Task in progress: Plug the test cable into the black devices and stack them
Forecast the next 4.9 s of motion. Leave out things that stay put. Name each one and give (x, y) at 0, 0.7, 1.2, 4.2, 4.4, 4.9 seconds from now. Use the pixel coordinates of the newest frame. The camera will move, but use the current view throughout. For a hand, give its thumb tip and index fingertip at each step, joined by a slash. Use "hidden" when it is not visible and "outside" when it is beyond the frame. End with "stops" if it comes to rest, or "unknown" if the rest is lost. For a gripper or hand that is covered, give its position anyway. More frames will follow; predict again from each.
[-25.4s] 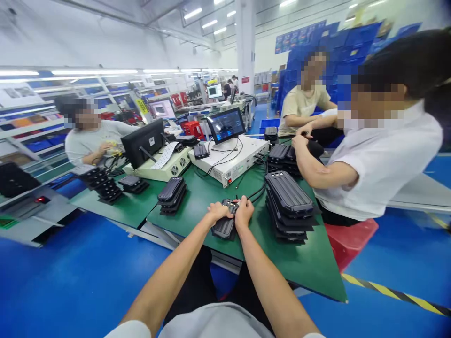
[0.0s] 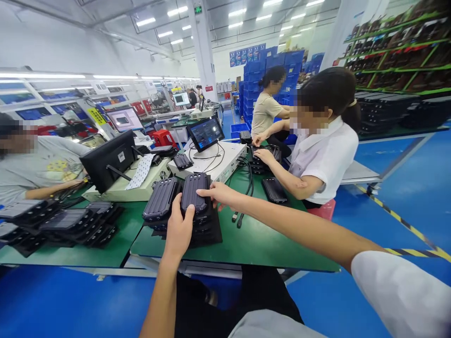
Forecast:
black test cable pair: (249, 189) (249, 189) (249, 186) (251, 154) (251, 156) (245, 160)
right hand: (194, 191)/(208, 194) (217, 188)/(219, 194) (242, 218)/(236, 210) (230, 167)/(220, 169) (230, 169)/(226, 173) (236, 174)/(233, 175)

